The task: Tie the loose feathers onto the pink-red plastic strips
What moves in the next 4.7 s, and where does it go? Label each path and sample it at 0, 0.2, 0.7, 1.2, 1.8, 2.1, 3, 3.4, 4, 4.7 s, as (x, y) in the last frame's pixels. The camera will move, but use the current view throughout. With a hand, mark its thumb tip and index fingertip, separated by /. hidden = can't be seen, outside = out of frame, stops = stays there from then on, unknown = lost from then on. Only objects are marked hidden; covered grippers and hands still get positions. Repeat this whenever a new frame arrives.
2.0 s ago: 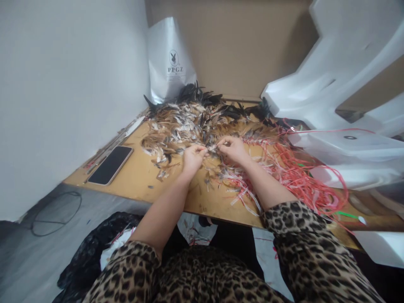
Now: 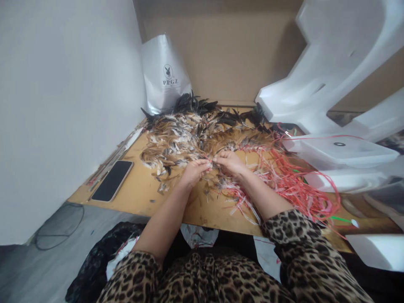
small bunch of brown and white feathers: (212, 157) (212, 158) (211, 154) (211, 154) (212, 156) (213, 156) (211, 156) (211, 156) (228, 142) (229, 144)
right hand: (213, 160)/(216, 163) (214, 161)/(216, 163) (214, 159)/(214, 160) (212, 160)/(215, 161) (213, 162)/(217, 163) (212, 162)/(217, 163) (211, 159)/(215, 162) (211, 160)/(216, 164) (229, 143)/(236, 146) (232, 145)/(233, 147)

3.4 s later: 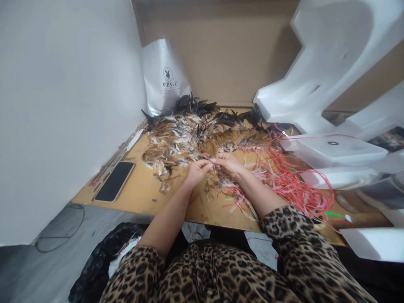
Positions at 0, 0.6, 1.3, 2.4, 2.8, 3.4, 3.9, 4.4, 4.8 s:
small bunch of brown and white feathers: (211, 157) (227, 143) (228, 144) hidden hidden hidden hidden hidden hidden
small bunch of brown and white feathers: hidden hidden hidden hidden (171, 157) (182, 156) (183, 156) (163, 154) (166, 155)
left hand: (214, 165)/(214, 168) (211, 163)/(212, 163) (209, 161)/(209, 161) (161, 153)/(165, 155) (168, 154)/(170, 156) (183, 160)/(184, 162) (186, 160)/(187, 160) (164, 154)/(164, 155) (166, 154)/(165, 155)
right hand: (211, 160)/(216, 164) (228, 143)/(235, 147) (231, 145)/(232, 147) (188, 161)/(187, 162) (186, 157)/(188, 158) (184, 156)/(185, 158) (183, 155)/(186, 158) (187, 163)/(182, 159) (185, 164)/(184, 165)

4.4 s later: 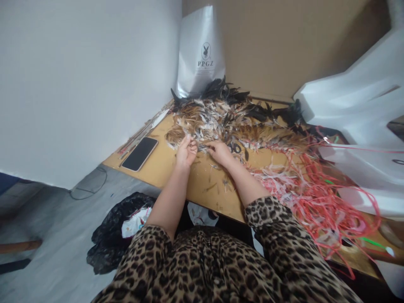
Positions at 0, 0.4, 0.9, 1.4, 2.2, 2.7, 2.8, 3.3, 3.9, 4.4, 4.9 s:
small bunch of brown and white feathers: (189, 136) (193, 137) (200, 138) (202, 140) (206, 145) (208, 141) (209, 141) (207, 140) (202, 141) (207, 142) (207, 143)
left hand: (191, 136)/(190, 137) (193, 137)/(192, 137) (201, 141)/(199, 141) (200, 140)/(199, 140) (206, 143)/(206, 143) (208, 144)/(208, 145) (209, 145)/(208, 145) (210, 146)/(208, 145) (202, 142)/(201, 142) (206, 144)/(205, 144) (209, 145)/(207, 145)
right hand: (209, 150)/(205, 145) (208, 150)/(207, 152) (210, 146)/(212, 143) (209, 150)/(211, 149) (208, 151)/(210, 152) (211, 141)/(212, 143) (211, 140)/(212, 143) (211, 141)/(211, 144) (214, 148)/(213, 150) (211, 142)/(212, 144) (209, 144)/(209, 144)

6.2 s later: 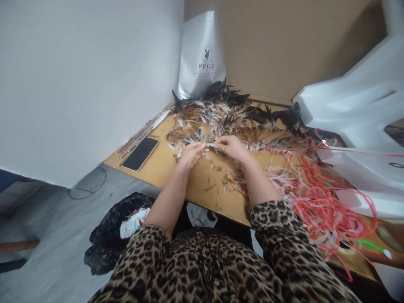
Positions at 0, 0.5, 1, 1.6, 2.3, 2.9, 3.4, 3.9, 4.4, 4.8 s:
small bunch of brown and white feathers: (209, 142) (211, 145) (211, 144) (208, 143) (194, 140) (202, 141) (207, 143) stops
left hand: (206, 146)/(205, 145) (211, 150)/(209, 150) (212, 150)/(211, 152) (211, 148)/(211, 149) (195, 140)/(194, 140) (200, 143)/(200, 144) (207, 147)/(207, 147) stops
right hand: (215, 146)/(214, 147) (218, 149)/(215, 151) (218, 143)/(216, 142) (209, 144)/(210, 146) (208, 152)/(208, 152) (210, 144)/(211, 145) stops

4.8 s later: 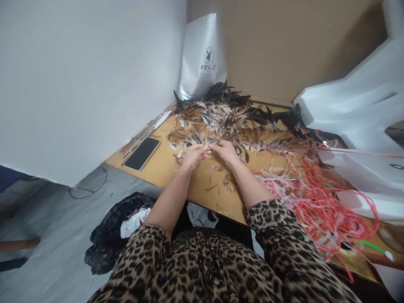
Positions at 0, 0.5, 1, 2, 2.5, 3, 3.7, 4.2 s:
small bunch of brown and white feathers: (208, 143) (209, 144) (208, 142) (207, 143) (209, 144) (194, 140) (207, 145) (205, 143)
left hand: (208, 147)/(207, 147) (210, 148)/(209, 148) (209, 147)/(209, 148) (209, 147)/(208, 148) (213, 150)/(212, 151) (195, 138)/(195, 140) (209, 146)/(210, 147) (202, 145)/(203, 143)
right hand: (210, 145)/(211, 147) (211, 143)/(215, 149) (210, 145)/(211, 144) (210, 146)/(209, 145) (209, 145)/(211, 147) (210, 152)/(209, 152) (214, 153)/(216, 156) (213, 149)/(211, 145)

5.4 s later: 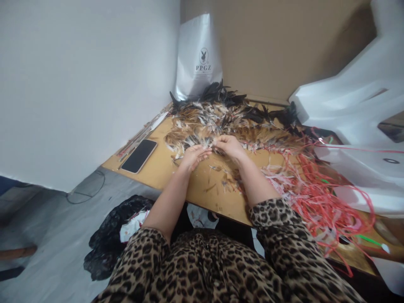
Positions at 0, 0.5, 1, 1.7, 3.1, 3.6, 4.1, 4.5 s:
right hand: (213, 143)/(214, 145) (211, 145)/(213, 146) (208, 148)/(210, 147) (209, 147)/(211, 148) (220, 148)/(219, 148) (216, 143)/(218, 144) (210, 145)/(213, 147) (213, 146)/(212, 144)

